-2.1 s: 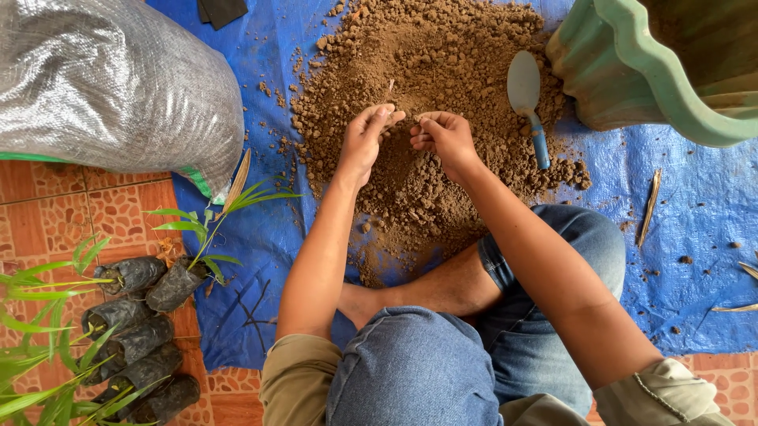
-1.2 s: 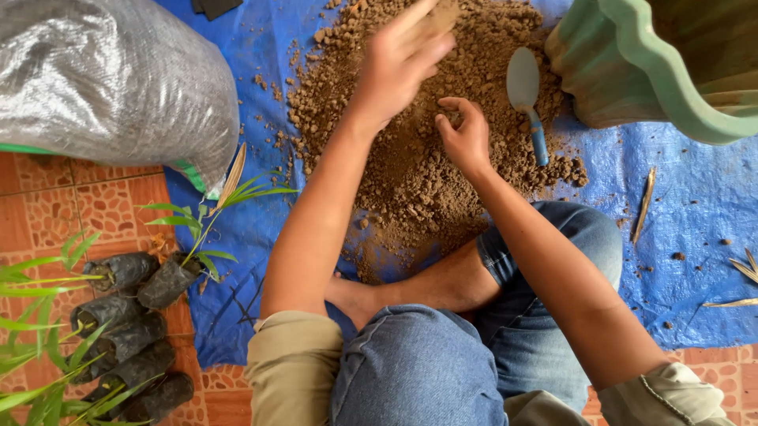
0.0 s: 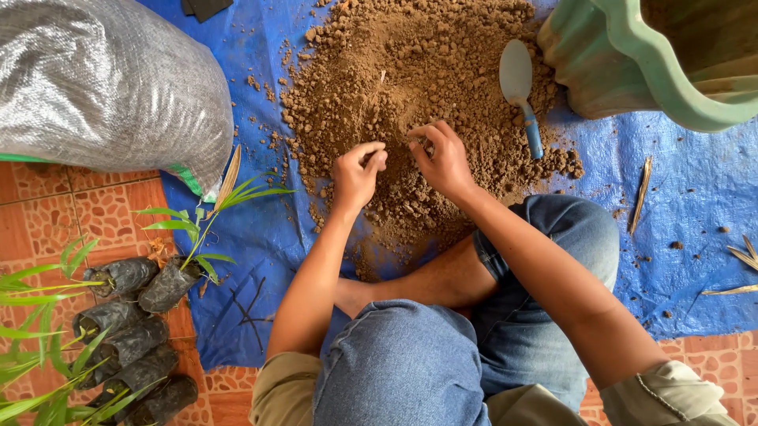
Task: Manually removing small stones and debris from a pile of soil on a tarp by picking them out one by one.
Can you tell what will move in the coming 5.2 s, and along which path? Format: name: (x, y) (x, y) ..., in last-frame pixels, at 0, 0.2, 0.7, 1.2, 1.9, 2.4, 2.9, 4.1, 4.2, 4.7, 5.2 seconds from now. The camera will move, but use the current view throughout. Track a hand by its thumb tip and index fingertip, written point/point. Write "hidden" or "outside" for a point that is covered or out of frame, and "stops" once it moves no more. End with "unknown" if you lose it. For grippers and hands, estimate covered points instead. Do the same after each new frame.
left hand: (386, 160)/(381, 155) (387, 129)/(386, 124) (387, 140)/(384, 149) (390, 174)/(393, 175) (382, 143)/(381, 141) (361, 139)/(364, 144) (360, 149)/(357, 143) (399, 140)/(401, 131) (398, 139)/(400, 131) (396, 135)/(396, 126) (403, 135)/(408, 128)
right hand: (423, 140)/(420, 132) (411, 133)/(406, 125) (413, 151)/(415, 133) (417, 141)/(417, 141) (434, 117)/(440, 99) (434, 147)/(438, 138) (437, 212)/(447, 201) (403, 144)/(404, 134) (403, 144)/(404, 134) (401, 141)/(402, 127) (406, 134)/(403, 126)

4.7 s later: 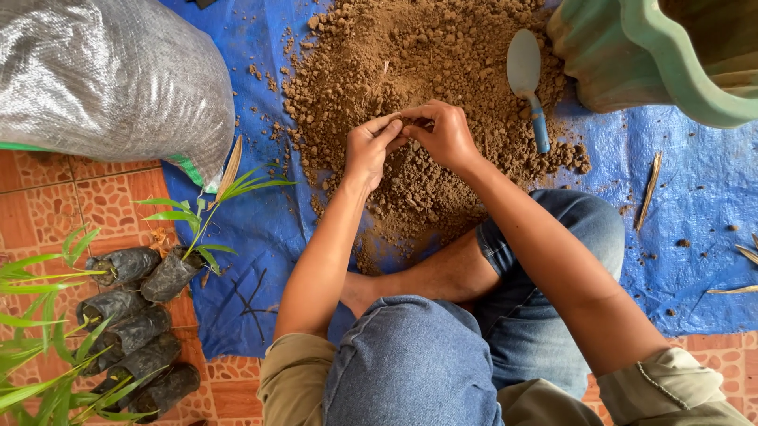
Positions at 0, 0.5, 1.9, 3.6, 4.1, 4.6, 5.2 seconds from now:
left hand: (399, 122)/(399, 113) (407, 122)/(412, 115) (401, 112)/(398, 111) (367, 179)/(365, 169) (371, 135)/(374, 124) (400, 118)/(405, 118) (398, 114)/(402, 109)
right hand: (405, 128)/(405, 114) (410, 121)/(406, 113) (407, 113)/(406, 111) unknown

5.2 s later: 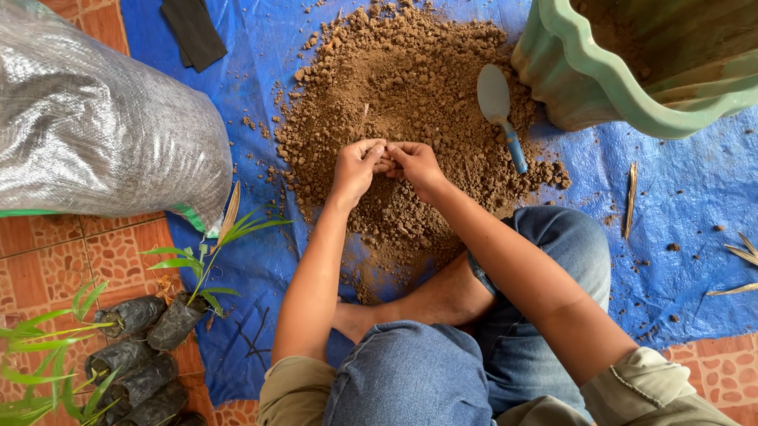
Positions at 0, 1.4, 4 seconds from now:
left hand: (382, 145)/(386, 140) (382, 132)/(391, 151) (312, 199)/(303, 183)

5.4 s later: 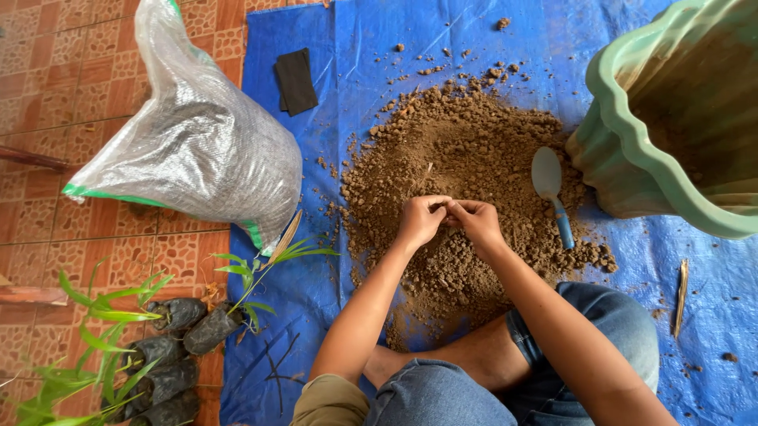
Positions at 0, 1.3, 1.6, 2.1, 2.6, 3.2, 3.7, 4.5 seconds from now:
left hand: (443, 209)/(450, 199) (446, 198)/(447, 205) (448, 203)/(447, 203) (435, 199)/(440, 192) (446, 193)/(447, 202) (441, 204)/(439, 196) (432, 184)/(436, 181) (424, 168)/(441, 171)
right hand: (452, 201)/(450, 204) (455, 195)/(451, 201) (453, 197)/(445, 205) (459, 198)/(451, 205) (457, 198)/(448, 206) (465, 196)/(454, 211) (460, 192)/(462, 195) (440, 189)/(443, 183)

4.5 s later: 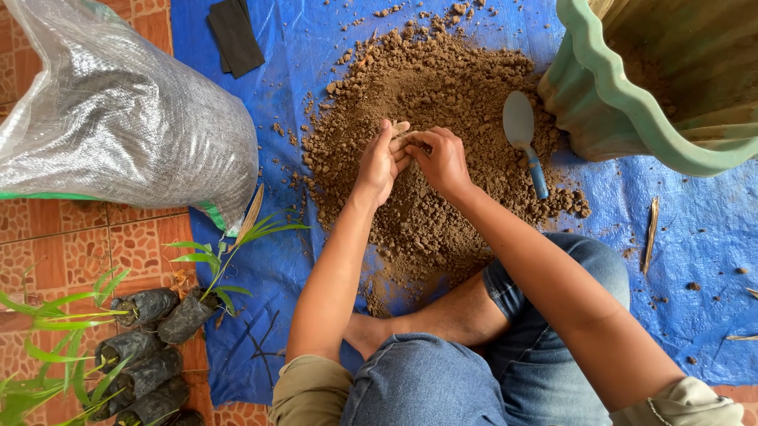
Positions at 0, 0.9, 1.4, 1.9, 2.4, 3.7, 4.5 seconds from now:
left hand: (390, 122)/(408, 124) (419, 146)/(414, 144) (332, 107)/(327, 99) (334, 100)/(333, 96) (407, 136)/(405, 129) (429, 146)/(428, 141) (413, 135)/(415, 128)
right hand: (410, 143)/(412, 136) (431, 133)/(434, 145) (474, 135)/(482, 153) (477, 158)/(479, 155) (441, 148)/(439, 147) (436, 140)/(427, 150) (440, 138)/(436, 141)

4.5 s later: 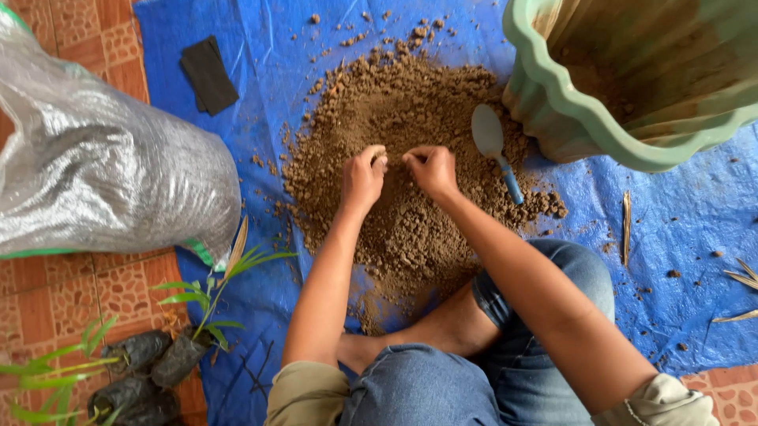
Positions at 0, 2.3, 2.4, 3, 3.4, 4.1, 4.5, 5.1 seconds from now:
small brown soil clod: hidden (287, 192) (286, 189) (372, 172) (379, 175) (384, 178) stops
left hand: (383, 158)/(385, 152) (288, 205)/(290, 188) (293, 198)/(291, 181) (369, 178)/(369, 157) (376, 173)/(380, 162) (381, 171)/(381, 169) (379, 174)/(379, 167) (382, 174)/(386, 164)
right hand: (410, 159)/(407, 161) (552, 81)/(546, 51) (497, 112)/(491, 88) (379, 173)/(377, 158) (382, 178)/(380, 169) (386, 174)/(385, 170) (392, 171)/(392, 171) (398, 173)/(398, 171)

